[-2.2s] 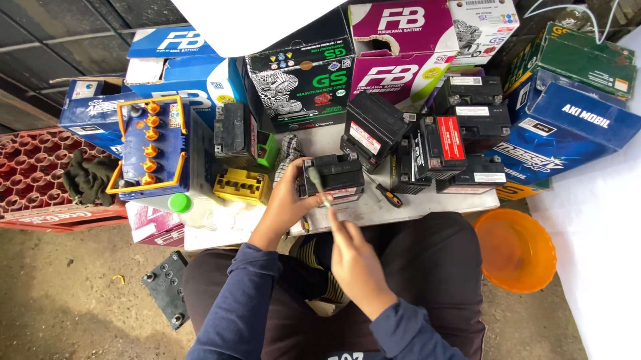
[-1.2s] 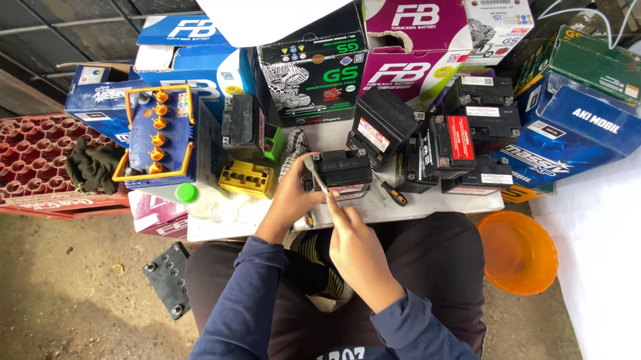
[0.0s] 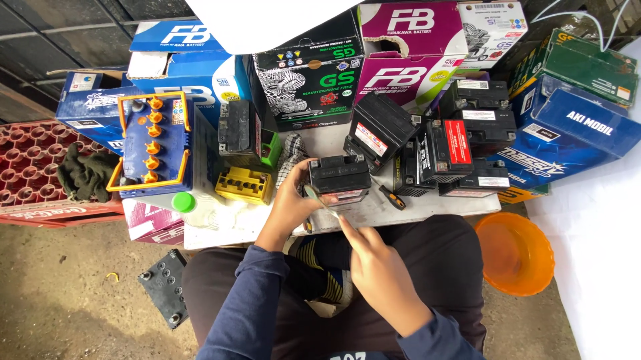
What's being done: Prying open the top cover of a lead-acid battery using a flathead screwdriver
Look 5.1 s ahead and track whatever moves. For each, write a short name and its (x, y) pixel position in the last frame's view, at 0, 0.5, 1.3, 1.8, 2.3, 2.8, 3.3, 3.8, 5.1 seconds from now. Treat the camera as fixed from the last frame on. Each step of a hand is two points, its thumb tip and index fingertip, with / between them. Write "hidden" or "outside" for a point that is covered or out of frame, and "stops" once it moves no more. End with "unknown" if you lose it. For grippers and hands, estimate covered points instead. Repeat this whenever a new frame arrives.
pale green toothbrush: (332, 211) (339, 196) (377, 204) (359, 185) (355, 187) (366, 188) (364, 191) (370, 188) (327, 190)
right hand: (357, 254)/(342, 217) (361, 241)/(348, 203) (389, 248)/(383, 216) (367, 227)/(364, 189) (365, 230)/(361, 192) (373, 230)/(371, 194) (374, 236)/(370, 196) (374, 231)/(375, 195) (342, 233)/(333, 198)

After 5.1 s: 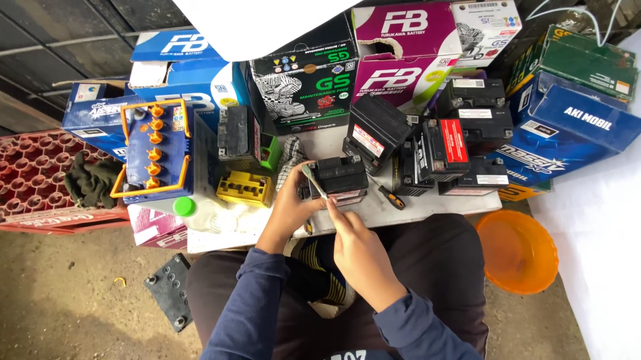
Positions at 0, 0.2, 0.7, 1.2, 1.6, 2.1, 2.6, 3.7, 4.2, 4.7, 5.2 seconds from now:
pale green toothbrush: (322, 193) (347, 190) (359, 192) (362, 191) (365, 199) (369, 196) (379, 205) (370, 176) (324, 179) (328, 179) (340, 197)
right hand: (339, 234)/(329, 200) (362, 233)/(353, 197) (370, 235)/(364, 200) (373, 234)/(367, 199) (378, 246)/(371, 209) (383, 241)/(375, 206) (390, 247)/(383, 215) (398, 201)/(373, 180) (350, 210)/(329, 183) (351, 215)/(334, 187) (365, 236)/(349, 204)

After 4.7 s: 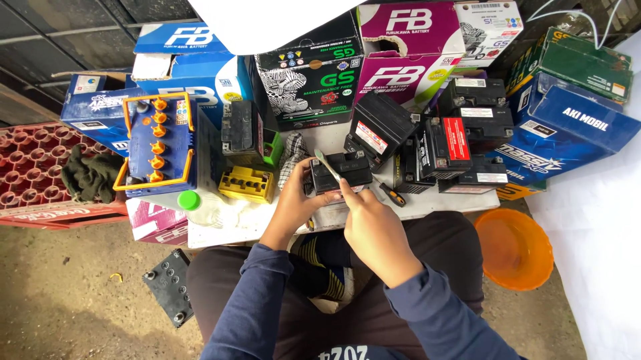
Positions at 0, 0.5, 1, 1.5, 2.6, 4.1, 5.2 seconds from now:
pale green toothbrush: (335, 175) (349, 193) (376, 208) (380, 201) (296, 185) (295, 181) (299, 160)
left hand: (342, 199)/(318, 159) (338, 200)/(319, 161) (336, 201)/(320, 163) (342, 200)/(319, 160) (296, 211)/(301, 194) (307, 225)/(307, 208) (335, 195)/(314, 158)
right hand: (357, 212)/(341, 183) (370, 233)/(356, 200) (389, 250)/(380, 216) (385, 234)/(378, 207) (349, 226)/(365, 196) (354, 197)/(367, 144) (353, 197)/(370, 146)

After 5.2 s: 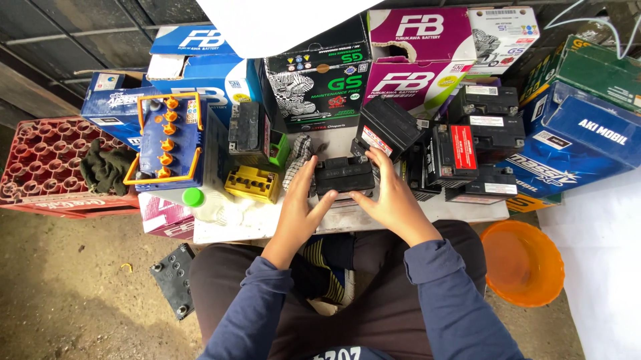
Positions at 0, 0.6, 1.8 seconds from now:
left hand: (334, 195)/(315, 158) (340, 194)/(319, 154) (335, 167)/(328, 150)
right hand: (352, 199)/(371, 148) (363, 199)/(367, 160) (367, 165)/(377, 146)

